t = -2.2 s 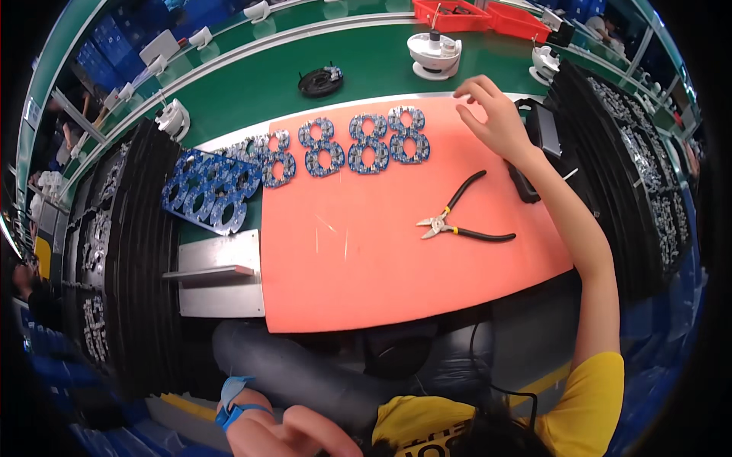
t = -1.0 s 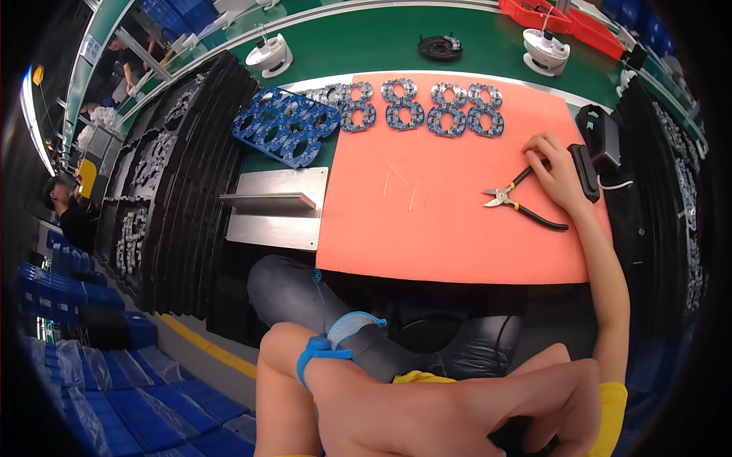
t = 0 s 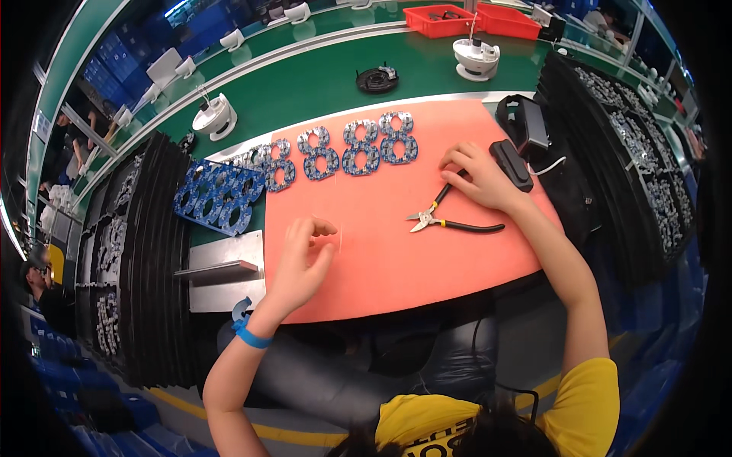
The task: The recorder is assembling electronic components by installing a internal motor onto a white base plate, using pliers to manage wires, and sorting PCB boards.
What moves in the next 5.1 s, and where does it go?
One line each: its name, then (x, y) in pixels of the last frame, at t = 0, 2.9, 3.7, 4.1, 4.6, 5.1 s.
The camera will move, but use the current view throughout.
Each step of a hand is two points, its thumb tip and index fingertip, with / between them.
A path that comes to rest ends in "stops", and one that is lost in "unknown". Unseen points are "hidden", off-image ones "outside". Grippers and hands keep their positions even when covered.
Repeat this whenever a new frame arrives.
large blue circuit board panel: (218, 195) (218, 195) (218, 195) (218, 195) (218, 195) (204, 201)
right hand: (449, 177)/(448, 169) (347, 186)/(341, 182) (352, 196)/(348, 191) (355, 192)/(354, 186) (418, 323)/(412, 314) (241, 233)/(239, 217)

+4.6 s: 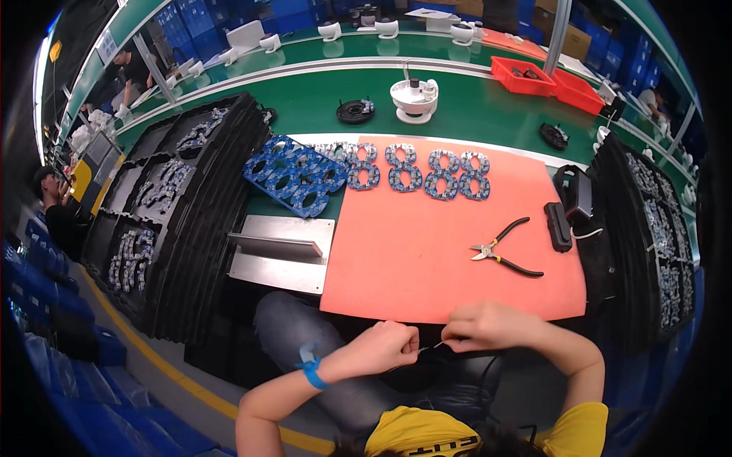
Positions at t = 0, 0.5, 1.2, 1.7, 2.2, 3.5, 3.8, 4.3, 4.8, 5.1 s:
black and yellow cutting pliers: (499, 250) (499, 250) (499, 250) (499, 250) (499, 250) (499, 250) (499, 250) (501, 240) (432, 193) (415, 198)
white round base with motor: (414, 99) (414, 99) (414, 99) (414, 99) (414, 99) (432, 190) (386, 242) (402, 241) stops
large blue circuit board panel: (295, 175) (287, 174) (299, 157) (307, 208) (282, 219) (283, 212) stops
left hand: (413, 346)/(409, 344) (412, 328)/(414, 311) (404, 337)/(415, 335) (321, 288)/(334, 277) (293, 233)/(293, 221) (322, 250)/(318, 220) (346, 270)/(342, 239) (358, 235)/(355, 193) (379, 209)/(379, 203) (373, 204)/(373, 197)
right hand: (453, 340)/(451, 330) (314, 215)/(314, 200) (324, 128)/(323, 127) (346, 174)/(338, 181) (307, 192)/(300, 191) (425, 235)/(422, 233) (442, 284)/(437, 252) (506, 260)/(504, 231) (453, 210)/(440, 175) (439, 216)/(424, 185)

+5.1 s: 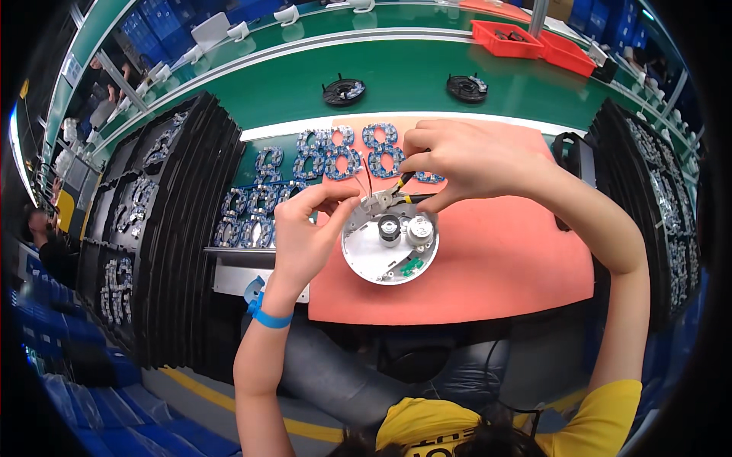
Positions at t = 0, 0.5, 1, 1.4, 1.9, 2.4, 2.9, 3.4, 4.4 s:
black and yellow cutting pliers: (398, 194) (399, 192) (504, 227) (512, 216) stops
white round base with motor: (390, 241) (390, 241) (390, 241) (404, 243) (458, 226) (506, 81) (620, 99) stops
blue figure-eight circuit board: (466, 153) (466, 153) (466, 153) (466, 153) (466, 153) (466, 153) (466, 153) (464, 151) (431, 193)
left hand: (352, 202)/(352, 193) (345, 199)/(345, 191) (397, 357)/(405, 347) (397, 342)/(405, 322) (405, 341)/(413, 325) (423, 343)/(435, 323) (417, 364)/(425, 350) (393, 289)/(403, 277) (400, 206)/(408, 197)
right hand: (430, 207)/(409, 173) (424, 204)/(406, 176) (505, 242)/(503, 213) (429, 270)/(416, 266) (436, 235)/(435, 228) (497, 105)/(500, 100) (488, 152)/(485, 133) (475, 181)/(478, 159) (431, 244)/(435, 220)

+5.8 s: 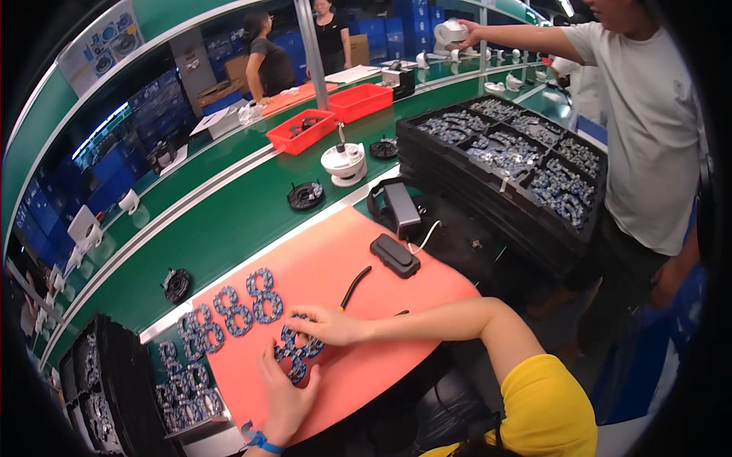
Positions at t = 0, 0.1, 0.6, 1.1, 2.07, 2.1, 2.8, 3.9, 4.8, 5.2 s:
left hand: (312, 367)/(272, 341) (311, 368)/(274, 341) (305, 362)/(286, 347) (307, 367)/(289, 354) (317, 371)/(312, 354) (314, 368)/(310, 353) (302, 359)/(308, 347) (288, 351)/(297, 356) stops
right hand: (285, 320)/(288, 329) (285, 323)/(287, 330) (286, 323)/(287, 328) (286, 333)/(302, 351) (288, 321)/(300, 344) (289, 320)/(300, 343) (298, 320)/(293, 338) (298, 341)/(290, 330) (297, 347)/(283, 333) (296, 345)/(297, 338)

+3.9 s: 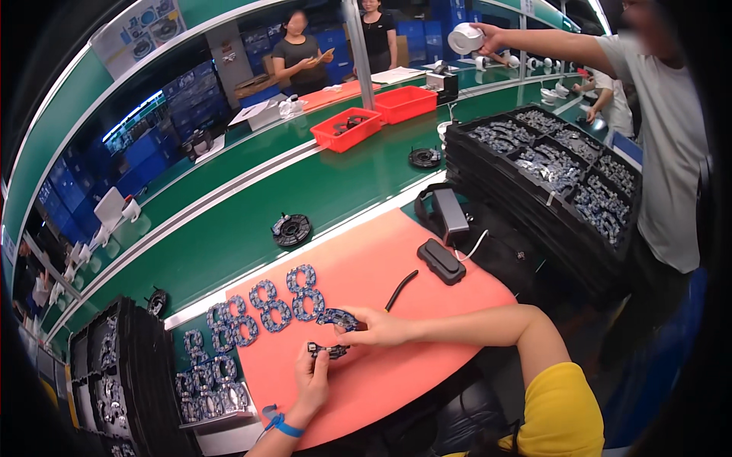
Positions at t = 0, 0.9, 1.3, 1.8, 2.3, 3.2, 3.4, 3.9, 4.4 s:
blue figure-eight circuit board: (333, 334) (332, 337) (333, 337) (332, 337) (331, 336) (331, 335) (331, 337) (329, 340) (347, 323)
left hand: (324, 351)/(333, 356) (323, 350)/(331, 350) (323, 349)/(332, 351) (323, 349)/(331, 351) (321, 349)/(330, 352) (318, 350)/(325, 355) (318, 348)/(326, 351) (315, 350)/(323, 353) (333, 336)/(340, 340)
right hand: (337, 341)/(330, 330) (336, 347)/(321, 332) (336, 346)/(336, 338) (336, 346)/(336, 336) (335, 346)/(336, 336) (334, 345)/(340, 337) (336, 347)/(337, 336) (339, 351)/(327, 333) (355, 323)/(348, 319)

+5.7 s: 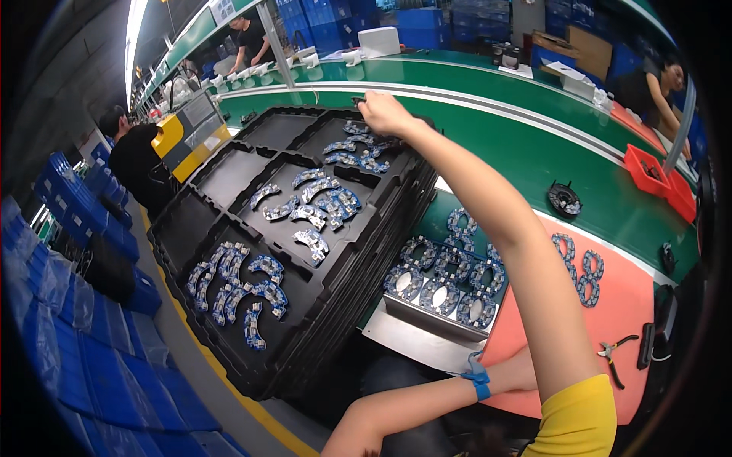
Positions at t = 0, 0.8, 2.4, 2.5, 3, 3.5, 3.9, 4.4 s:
left hand: (568, 373)/(574, 359) (567, 331)/(576, 305) (561, 373)/(576, 359) (561, 376)/(576, 362) (556, 378)/(573, 376) (567, 366)/(578, 351) (569, 364)/(579, 349) (540, 373)/(556, 364)
right hand: (360, 109)/(372, 109) (436, 130)/(437, 134) (292, 161)/(293, 155) (292, 166)/(292, 160) (271, 194)/(272, 185) (367, 129)/(359, 129) (357, 143)/(345, 146) (532, 203)/(523, 195)

